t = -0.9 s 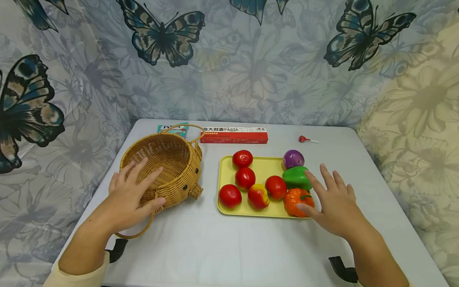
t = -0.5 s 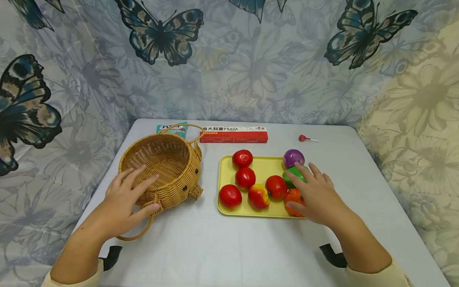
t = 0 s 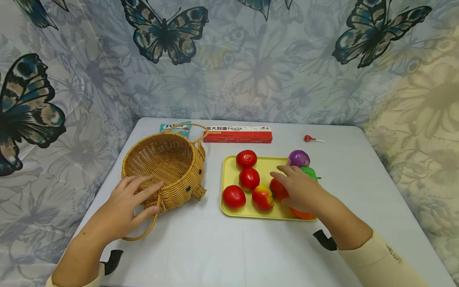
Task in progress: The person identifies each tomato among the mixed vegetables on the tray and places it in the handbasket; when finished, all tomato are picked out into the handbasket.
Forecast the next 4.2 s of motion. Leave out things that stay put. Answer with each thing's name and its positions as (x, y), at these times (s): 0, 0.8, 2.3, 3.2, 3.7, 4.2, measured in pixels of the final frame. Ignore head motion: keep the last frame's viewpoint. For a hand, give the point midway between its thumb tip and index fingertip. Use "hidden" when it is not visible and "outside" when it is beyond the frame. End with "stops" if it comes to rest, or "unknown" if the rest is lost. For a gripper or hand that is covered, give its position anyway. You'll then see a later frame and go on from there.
red tomato: (279, 189) (277, 188) (254, 158) (188, 143) (170, 160) (176, 177)
right hand: (283, 190) (281, 193) (258, 161) (191, 146) (173, 162) (175, 165)

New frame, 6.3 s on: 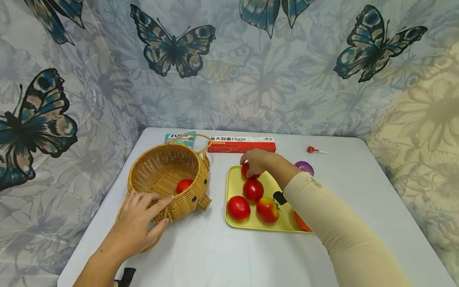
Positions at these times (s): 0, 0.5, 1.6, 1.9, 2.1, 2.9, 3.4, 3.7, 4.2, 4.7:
red tomato: (250, 170) (251, 167) (210, 155) (195, 154) (185, 156) (173, 175) (170, 176) (168, 183) stops
right hand: (250, 171) (250, 166) (209, 155) (195, 154) (185, 156) (174, 175) (177, 173) (191, 168) (229, 174) (248, 187)

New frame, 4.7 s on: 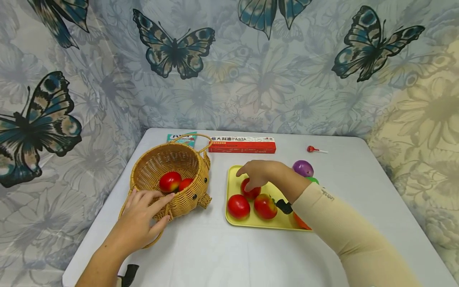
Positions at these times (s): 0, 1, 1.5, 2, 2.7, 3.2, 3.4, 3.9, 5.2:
red tomato: (250, 188) (254, 181) (254, 174) (248, 165) (211, 151) (186, 154) (179, 162) (178, 170) (187, 170)
right hand: (248, 185) (256, 182) (256, 174) (250, 166) (213, 151) (188, 155) (181, 161) (179, 169) (214, 169)

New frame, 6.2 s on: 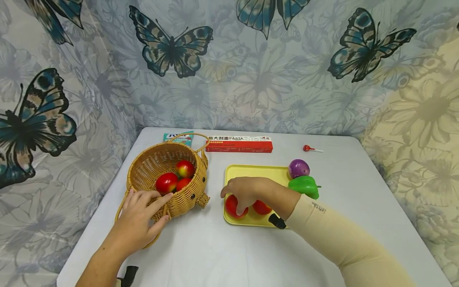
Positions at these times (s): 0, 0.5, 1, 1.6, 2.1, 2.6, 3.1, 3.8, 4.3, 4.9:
red tomato: (236, 206) (236, 205) (236, 197) (235, 184) (223, 170) (205, 153) (181, 158) (175, 170) stops
right hand: (236, 208) (239, 210) (239, 201) (237, 187) (225, 170) (207, 152) (182, 156) (175, 168) (182, 163) (224, 175)

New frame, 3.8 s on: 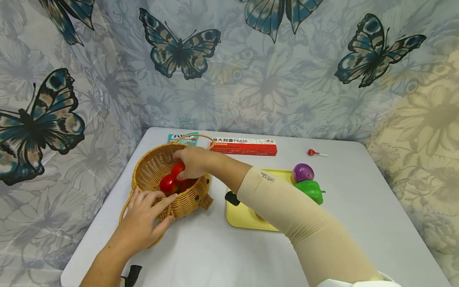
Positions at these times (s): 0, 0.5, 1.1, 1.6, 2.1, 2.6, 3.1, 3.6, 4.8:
red tomato: (266, 207) (266, 207) (266, 207) (266, 207) (265, 207) (266, 201) (259, 187) (236, 169) (165, 156)
right hand: (180, 169) (187, 164) (229, 177) (257, 194) (266, 206) (267, 203) (261, 188) (238, 170) (167, 156)

